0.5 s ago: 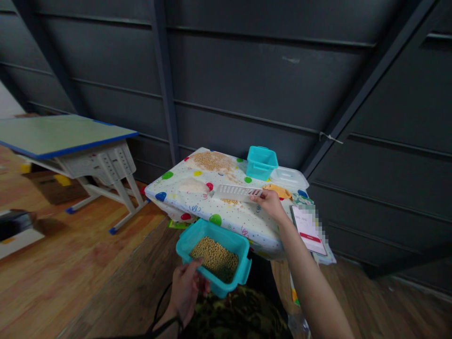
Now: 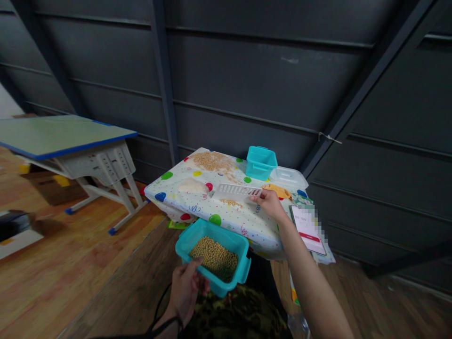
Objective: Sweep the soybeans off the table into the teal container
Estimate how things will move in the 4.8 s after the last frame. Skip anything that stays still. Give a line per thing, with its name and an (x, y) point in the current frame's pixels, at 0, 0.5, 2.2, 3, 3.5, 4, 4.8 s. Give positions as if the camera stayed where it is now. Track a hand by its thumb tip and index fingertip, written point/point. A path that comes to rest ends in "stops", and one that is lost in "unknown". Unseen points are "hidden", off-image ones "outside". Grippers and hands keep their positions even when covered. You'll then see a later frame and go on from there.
teal plastic container with soybeans: (213, 256) (212, 255) (212, 253) (208, 251) (208, 251) (207, 251) (204, 250)
white slotted plastic scraper: (237, 193) (238, 199) (249, 235) (244, 232) (242, 228) (240, 223) (241, 216)
left hand: (207, 256)/(200, 276) (208, 257)/(202, 273) (206, 253)/(201, 270) (202, 252)/(199, 269) (202, 252)/(198, 268) (200, 251)/(198, 267) (198, 250)/(194, 266)
right hand: (248, 195)/(253, 201) (251, 202)/(257, 212) (270, 257)/(260, 251) (263, 249)/(256, 247) (261, 248)/(252, 246) (257, 240)/(249, 236) (258, 228)/(252, 225)

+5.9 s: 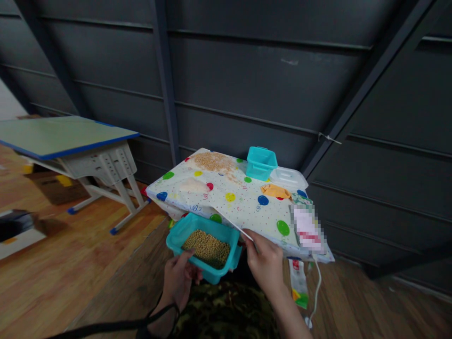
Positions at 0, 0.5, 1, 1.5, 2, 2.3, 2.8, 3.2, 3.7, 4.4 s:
white slotted plastic scraper: (231, 223) (281, 202) (314, 192) (270, 184) (241, 175) (242, 175) (241, 175) (239, 175) (235, 177) (232, 173)
left hand: (197, 247)/(193, 262) (196, 248)/(193, 262) (195, 249)/(192, 264) (194, 249)/(190, 265) (194, 251)/(190, 268) stops
right hand: (251, 236)/(240, 232) (289, 216)/(288, 214) (312, 201)/(318, 202) (281, 193)/(283, 197) (252, 180)/(253, 182) (251, 180)/(251, 181) (251, 180)/(253, 185) (248, 180)/(253, 187) (246, 184)/(250, 191) (243, 182)/(246, 191)

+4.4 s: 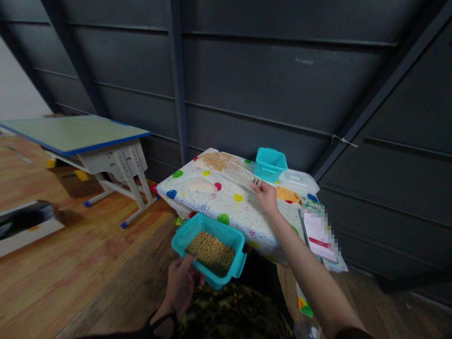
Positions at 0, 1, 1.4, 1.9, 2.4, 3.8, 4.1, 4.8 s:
teal plastic container with soybeans: (209, 249) (209, 253) (208, 254) (205, 256) (205, 258) stops
white slotted plastic scraper: (240, 174) (239, 183) (238, 183) (233, 184) (235, 188) (212, 179) (209, 176) (223, 182)
left hand: (200, 252)/(196, 269) (196, 260)/(190, 279) (195, 260)/(189, 280) (194, 260)/(186, 281) (191, 261)/(180, 288) (192, 260)/(189, 287) (191, 261)/(189, 285) (192, 262)/(184, 289)
right hand: (251, 183)/(254, 192) (250, 189)/(253, 197) (248, 191)/(250, 198) (243, 193)/(247, 202) (245, 199)/(243, 203) (223, 180)/(221, 177) (219, 176)/(219, 173) (237, 192)/(233, 193)

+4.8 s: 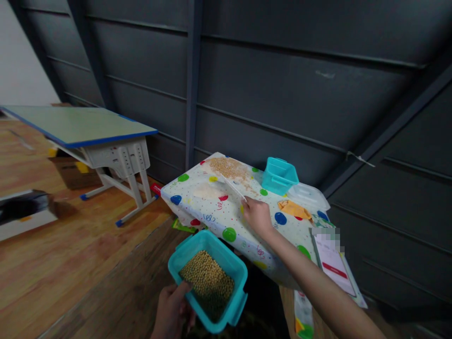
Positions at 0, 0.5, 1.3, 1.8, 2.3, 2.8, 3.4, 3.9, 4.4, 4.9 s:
white slotted plastic scraper: (230, 190) (247, 182) (261, 184) (261, 185) (263, 186) (264, 185) (265, 186) (263, 187) (263, 187) (257, 189)
right hand: (244, 203)/(240, 203) (258, 192)/(257, 197) (269, 192)/(268, 193) (271, 192)/(271, 195) (274, 194)/(275, 197) (273, 193)/(273, 195) (273, 195)/(272, 196) (272, 196)/(272, 199) (272, 198)/(273, 201) (268, 199)/(267, 204)

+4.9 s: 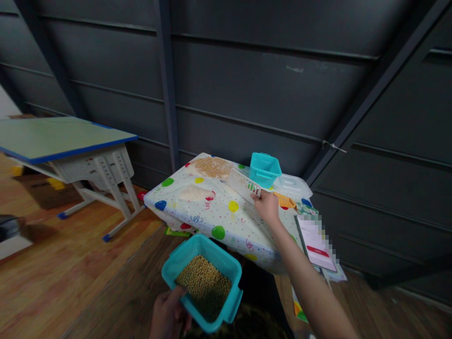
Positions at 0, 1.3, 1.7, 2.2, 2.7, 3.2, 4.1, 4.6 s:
white slotted plastic scraper: (243, 186) (241, 184) (239, 182) (235, 180) (240, 178) stops
right hand: (254, 194)/(255, 199) (254, 193)/(253, 196) (251, 191)/(252, 195) (247, 188)/(248, 192) (250, 185)/(250, 188) (248, 188)/(248, 189) stops

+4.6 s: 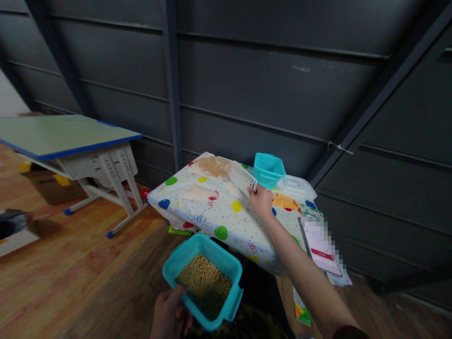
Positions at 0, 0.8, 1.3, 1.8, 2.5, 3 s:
white slotted plastic scraper: (243, 179) (239, 179) (236, 180) (232, 178) (226, 177) (222, 184)
right hand: (250, 188)/(251, 191) (248, 188)/(249, 192) (246, 189)/(246, 193) (242, 185)/(244, 191) (236, 184)/(240, 189) (235, 188)/(242, 193)

